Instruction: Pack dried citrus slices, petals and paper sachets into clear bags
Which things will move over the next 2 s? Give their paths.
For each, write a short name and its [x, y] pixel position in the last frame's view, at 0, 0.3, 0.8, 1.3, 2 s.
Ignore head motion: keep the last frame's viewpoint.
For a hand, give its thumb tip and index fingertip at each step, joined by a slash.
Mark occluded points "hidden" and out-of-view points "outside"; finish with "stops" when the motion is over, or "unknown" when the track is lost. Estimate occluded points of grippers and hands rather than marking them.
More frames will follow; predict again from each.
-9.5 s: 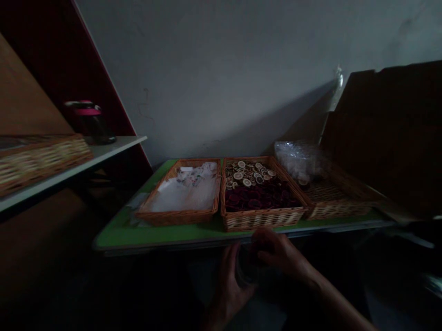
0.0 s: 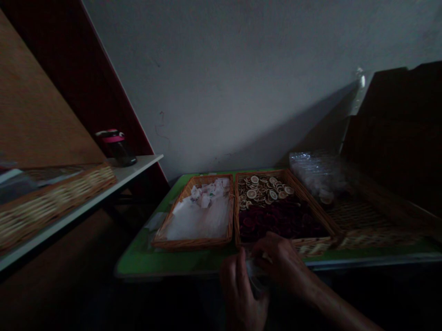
clear plastic bag: [258, 280] [261, 278] [267, 274] [277, 277] [287, 275]
white paper sachet: [252, 268] [258, 273] [265, 273] [275, 283] [287, 280]
left hand: [254, 274]/[241, 252] [258, 273]/[245, 249] [260, 274]/[251, 246] [280, 292]/[269, 257] [279, 256]/[272, 255]
right hand: [260, 259]/[255, 261] [269, 256]/[260, 239] [272, 260]/[268, 260] [279, 253]/[281, 258] [297, 252]/[295, 262]

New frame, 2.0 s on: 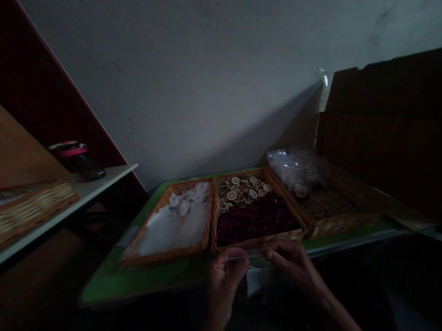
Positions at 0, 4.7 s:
left hand: [248, 258]/[244, 258] [230, 286]/[238, 275]

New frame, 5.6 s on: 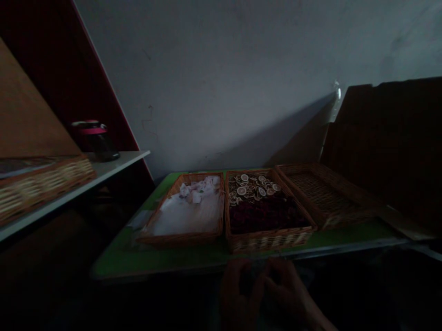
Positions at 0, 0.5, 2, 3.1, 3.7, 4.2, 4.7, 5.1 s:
clear plastic bag: [254, 278] [260, 282] [273, 307] [274, 309] [260, 287] [258, 287] hidden hidden
left hand: [255, 273]/[250, 267] [249, 273]/[255, 270] [264, 322]/[275, 323] outside/[264, 268] [263, 317]/[254, 260] [256, 288]/[255, 259] unknown
right hand: [261, 276]/[270, 285] [258, 287]/[271, 299] [275, 297]/[286, 312] outside [274, 329]/[263, 309] [258, 222]/[258, 220] [262, 220]/[261, 217] [263, 200]/[265, 208]

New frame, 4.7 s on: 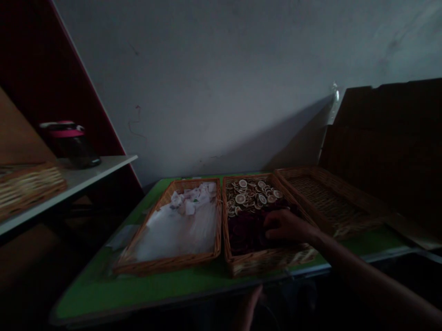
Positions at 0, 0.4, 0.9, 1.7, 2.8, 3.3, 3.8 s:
right hand: [266, 235]/[265, 231] [267, 213]/[270, 221] [259, 210]/[255, 211] [260, 281]/[248, 288] [263, 199]/[256, 195] [263, 201]/[255, 200] [260, 198]/[258, 198]

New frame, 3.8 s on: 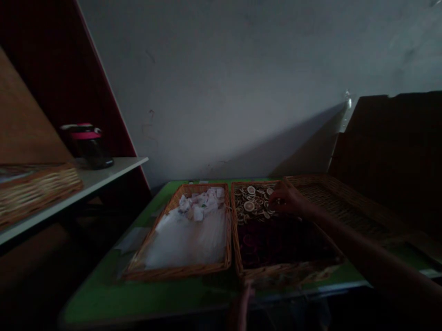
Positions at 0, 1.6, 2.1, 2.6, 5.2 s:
right hand: [272, 207]/[270, 207] [197, 202]/[202, 199] [197, 198]/[202, 197] [210, 200]/[212, 201] unknown

